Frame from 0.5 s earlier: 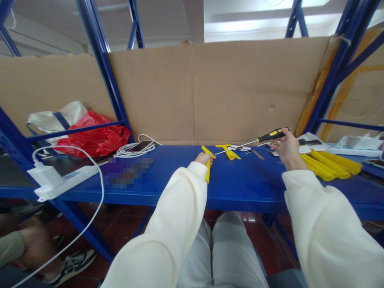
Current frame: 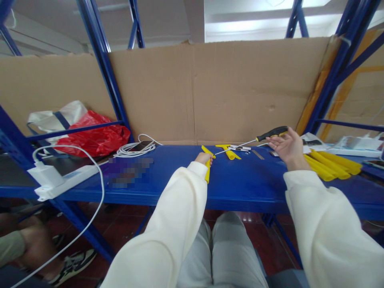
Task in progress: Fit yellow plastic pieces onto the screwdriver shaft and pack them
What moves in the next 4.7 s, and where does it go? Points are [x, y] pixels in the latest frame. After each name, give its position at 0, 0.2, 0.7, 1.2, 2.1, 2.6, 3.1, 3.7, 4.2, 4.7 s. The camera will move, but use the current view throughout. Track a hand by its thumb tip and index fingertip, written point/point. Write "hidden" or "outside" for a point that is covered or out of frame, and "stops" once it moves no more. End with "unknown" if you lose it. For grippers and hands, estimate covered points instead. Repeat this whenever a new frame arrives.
right hand: [285, 125]/[281, 133] [281, 128]/[280, 133] [282, 125]/[283, 134] [279, 128]/[281, 135] [275, 128]/[277, 138] [278, 133]/[277, 134] [276, 130]/[281, 137] [276, 129]/[280, 137] stops

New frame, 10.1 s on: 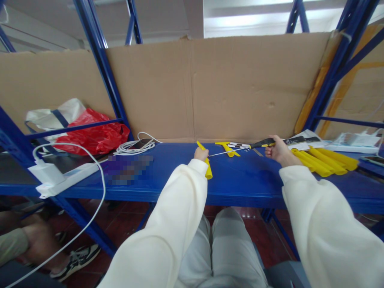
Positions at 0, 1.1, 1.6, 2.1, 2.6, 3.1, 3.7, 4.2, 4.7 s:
black and yellow screwdriver: [250, 146] [242, 157] [239, 157] stops
yellow T-shaped plastic scraper: [206, 159] [208, 156] [210, 157] [213, 160] [216, 159] [224, 152] stops
left hand: [207, 152]/[208, 151] [208, 152]/[206, 143] [213, 151]/[215, 142] [217, 157]/[221, 147] [218, 158]/[224, 149] [221, 157]/[229, 152] stops
right hand: [266, 136]/[269, 141] [258, 150]/[259, 155] [256, 149]/[254, 152] [246, 151]/[243, 151] [245, 151]/[244, 152] [241, 155]/[245, 154] stops

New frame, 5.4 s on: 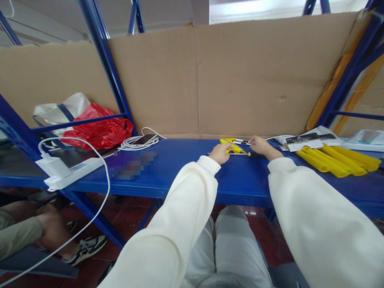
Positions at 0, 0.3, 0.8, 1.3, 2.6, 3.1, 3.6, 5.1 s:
yellow T-shaped plastic scraper: [229, 149] [229, 149] [229, 149] [229, 149] [229, 148] [229, 147] [231, 144] [221, 152]
thin metal blade: [242, 141] [235, 141] [232, 144] [232, 144] hidden hidden hidden hidden
left hand: [226, 154]/[233, 148] [225, 154]/[233, 148] [226, 154]/[233, 148] [226, 154]/[234, 148] [225, 151]/[233, 144] [226, 151]/[233, 144] [226, 152]/[233, 139] [227, 149]/[225, 139]
right hand: [251, 146]/[247, 144] [236, 142]/[238, 139] [232, 146]/[232, 147] [236, 147]/[233, 147] [236, 142]/[240, 149] [233, 144]/[236, 147] [235, 135]/[238, 141] [255, 149]/[254, 150]

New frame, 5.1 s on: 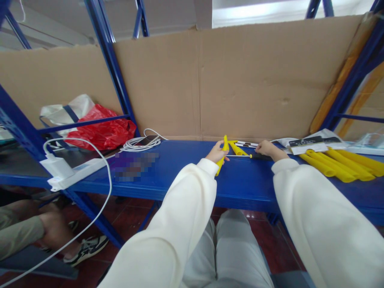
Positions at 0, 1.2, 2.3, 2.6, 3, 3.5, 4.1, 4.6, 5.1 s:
black and yellow screwdriver: [250, 156] [250, 156] [250, 156] [250, 156] [251, 156] [250, 145] [253, 142] [273, 142] [276, 138]
yellow T-shaped plastic scraper: [223, 154] [227, 157] [229, 156] [224, 152] [214, 155] stops
left hand: [229, 151]/[227, 141] [235, 156]/[235, 145] [237, 154]/[237, 142] [232, 147]/[226, 138] [217, 150]/[212, 141] [218, 150]/[213, 140] [218, 150]/[214, 141] [217, 150]/[213, 141] [222, 149]/[216, 141]
right hand: [257, 151]/[256, 153] [233, 146]/[239, 141] [233, 142]/[236, 148] [240, 146]/[241, 144] [262, 160]/[259, 152] [262, 135]/[268, 141] [264, 130]/[271, 136] [293, 131]/[292, 135] [298, 127]/[296, 136]

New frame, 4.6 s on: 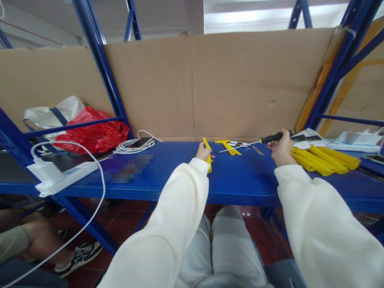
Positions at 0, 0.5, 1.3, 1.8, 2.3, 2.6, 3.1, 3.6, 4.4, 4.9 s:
black and yellow screwdriver: [260, 141] [262, 138] [262, 138] [262, 138] [262, 138] [259, 135] [255, 136] [253, 136] stops
left hand: [211, 151]/[207, 142] [215, 149]/[210, 141] [216, 151]/[213, 143] [217, 150]/[215, 142] [218, 150]/[214, 142] [216, 150]/[212, 142] [211, 150]/[208, 140] stops

